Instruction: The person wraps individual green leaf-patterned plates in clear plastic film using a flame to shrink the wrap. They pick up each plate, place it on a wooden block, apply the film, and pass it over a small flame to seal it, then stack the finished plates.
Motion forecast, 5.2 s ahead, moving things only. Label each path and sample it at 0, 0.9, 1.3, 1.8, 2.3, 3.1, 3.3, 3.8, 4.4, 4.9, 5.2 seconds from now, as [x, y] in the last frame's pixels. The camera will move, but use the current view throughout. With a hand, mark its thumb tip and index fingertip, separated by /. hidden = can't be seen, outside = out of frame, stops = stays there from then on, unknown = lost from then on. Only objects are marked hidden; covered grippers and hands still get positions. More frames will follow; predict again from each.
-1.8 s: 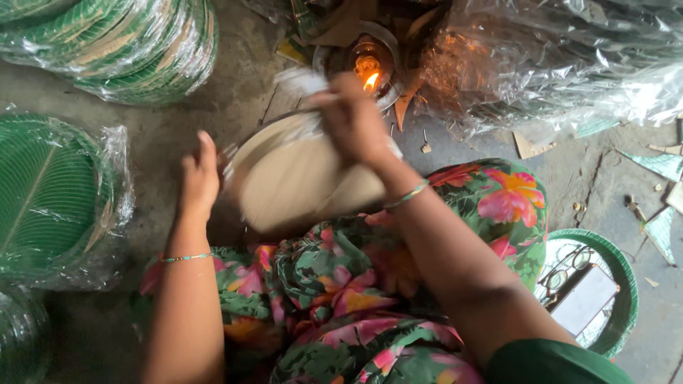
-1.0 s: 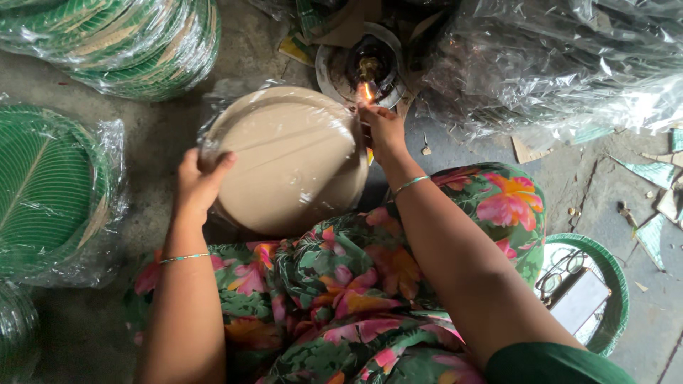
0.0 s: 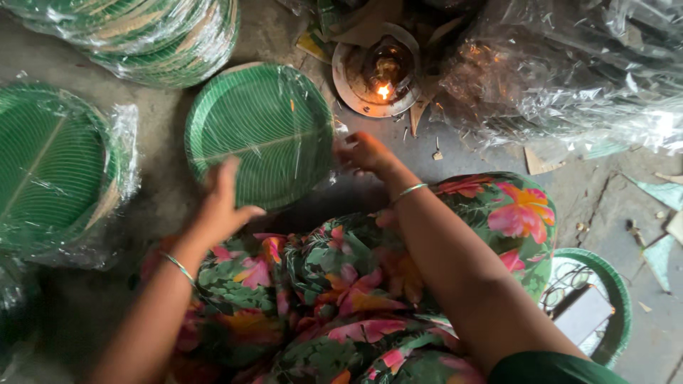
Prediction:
plastic-wrapped pack of green leaf-patterned plates: [259, 135] [294, 170] [287, 137] [331, 157] [294, 162] [331, 161] [325, 157] [254, 91] outside hidden hidden
plastic-wrapped pack of green leaf-patterned plates: [37, 165] [37, 165] [37, 165] [37, 165] [37, 165] [37, 165] [37, 165] [37, 165] [37, 165] [37, 165] [9, 160]
left hand: [263, 203]/[241, 158] [42, 26]/[63, 41] [178, 78]/[177, 88] [262, 113]/[257, 119] [214, 93]/[213, 93] [276, 152]/[263, 160] [272, 152]/[255, 145] [241, 134]/[239, 131] [106, 7]/outside [94, 219]/[23, 226] outside
right hand: [339, 145]/[342, 139] outside [383, 105]/[381, 100] [388, 101]/[400, 100] [354, 143]/[352, 130] [385, 98]/[381, 103] [384, 102]/[383, 102] [409, 127]/[407, 107] [368, 124]/[364, 117] [354, 129]/[350, 123] [376, 122]/[372, 118]

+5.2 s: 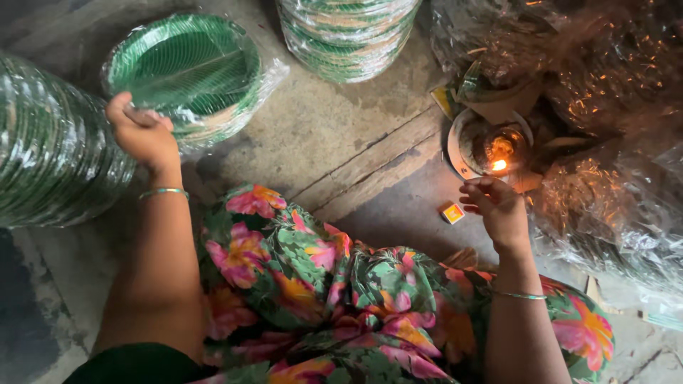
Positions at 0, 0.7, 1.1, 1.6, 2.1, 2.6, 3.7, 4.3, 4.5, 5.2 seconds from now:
plastic-wrapped pack of green leaf-patterned plates: [184, 73] [325, 143] [399, 116] [382, 153] [380, 145] [448, 239] [407, 201] [399, 189] [401, 200] [410, 204]
left hand: [133, 100]/[127, 88] outside [252, 103]/[259, 103] [334, 158]/[295, 122] [327, 160]/[332, 168] [309, 61]/[310, 48] [419, 121]/[411, 120] [383, 102]/[380, 102] [379, 124]/[375, 125] [346, 158]/[337, 171]
right hand: [471, 189]/[468, 184] [422, 172]/[416, 150] [498, 180]/[502, 179] [412, 204]/[451, 192] [435, 194]/[429, 195] outside [481, 182]/[492, 187] [460, 186]/[471, 176] [441, 168]/[432, 163] [501, 165]/[495, 165]

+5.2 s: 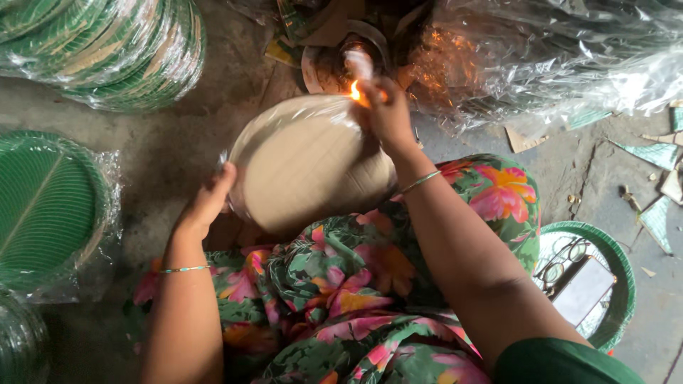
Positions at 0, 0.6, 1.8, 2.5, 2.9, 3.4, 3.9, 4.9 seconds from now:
plastic-wrapped pack of green leaf-patterned plates: [312, 165] [286, 165] [242, 140] [249, 148] [292, 156] [283, 162] [313, 158] [295, 180]
left hand: [228, 164]/[235, 179] [233, 166]/[218, 166] [260, 211]/[251, 183] [207, 215]/[204, 212] [63, 67]/[80, 74] [194, 123]/[191, 131] [242, 137]/[236, 139] [243, 122]/[243, 119]
right hand: [360, 78]/[357, 80] [356, 102]/[354, 108] [319, 125]/[318, 128] [344, 174]/[344, 168] [358, 38]/[358, 56] [337, 97]/[338, 98] [366, 96]/[380, 96] [302, 133]/[303, 127]

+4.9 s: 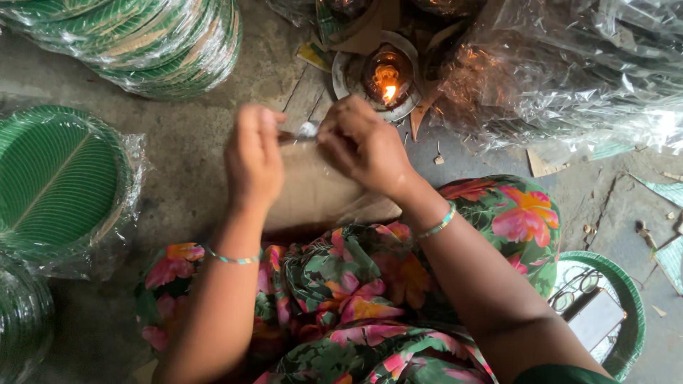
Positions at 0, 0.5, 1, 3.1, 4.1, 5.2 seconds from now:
plastic-wrapped pack of green leaf-patterned plates: [318, 183] [323, 159] [278, 146] hidden hidden hidden
plastic-wrapped pack of green leaf-patterned plates: [48, 181] [48, 181] [48, 181] outside [253, 129] [258, 149]
left hand: [271, 120]/[271, 117] [272, 154]/[256, 150] [239, 173]/[181, 117] outside [154, 206]/[167, 195] [186, 207]/[185, 198]
right hand: [330, 137]/[331, 132] [388, 107]/[386, 107] [395, 147]/[399, 138] [351, 154]/[344, 145] [378, 136]/[376, 138] [368, 164]/[358, 150]

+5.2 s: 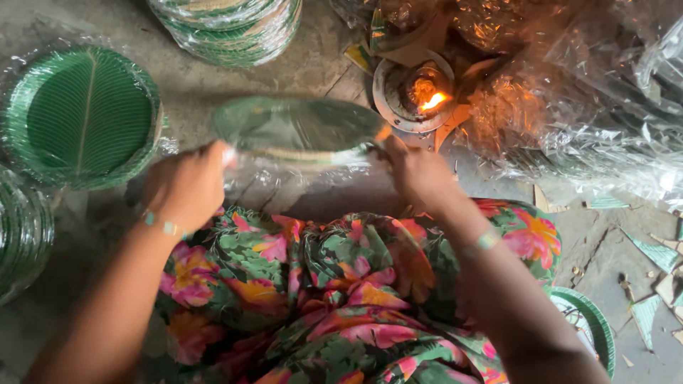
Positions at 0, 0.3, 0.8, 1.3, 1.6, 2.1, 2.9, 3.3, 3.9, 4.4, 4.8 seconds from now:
plastic-wrapped pack of green leaf-patterned plates: [299, 130] [374, 203] [314, 107] [343, 153] [352, 162] [340, 154] [352, 165] [333, 160] [314, 158] [321, 147] [303, 134]
left hand: [226, 166]/[227, 158] [161, 117]/[170, 93] [236, 81]/[232, 78] [314, 80]/[310, 77] [336, 88]/[331, 86] [286, 81]/[286, 80] [273, 134]/[273, 146] [288, 155]/[271, 141] [263, 150]/[248, 126] [303, 177]/[273, 138] [256, 163]/[241, 129]
right hand: [398, 165]/[391, 150] [567, 101]/[569, 78] [406, 120]/[396, 129] [401, 123]/[401, 120] [416, 124]/[424, 124] [378, 138]/[381, 120] [418, 106]/[416, 109] [408, 124]/[407, 127] [373, 143]/[375, 131] [431, 98]/[407, 103] [354, 184]/[364, 178]

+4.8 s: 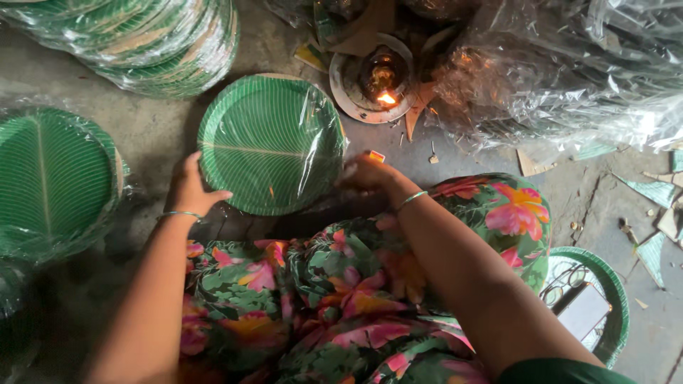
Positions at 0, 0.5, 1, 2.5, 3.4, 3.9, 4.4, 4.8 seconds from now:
plastic-wrapped pack of green leaf-patterned plates: [272, 144] [274, 196] [252, 42] [296, 175] [325, 163] [295, 154] outside hidden
left hand: [231, 184]/[206, 153] [136, 210]/[136, 209] [143, 107]/[149, 105] [211, 105]/[216, 110] [276, 171]/[255, 164] [247, 161]/[206, 132] outside [136, 173]/[52, 142]
right hand: [336, 183]/[345, 174] [416, 179]/[388, 162] [366, 123]/[362, 135] [342, 153]/[335, 136] [387, 106]/[385, 110] [393, 146]/[393, 135] [381, 111]/[375, 105] [384, 106]/[380, 104]

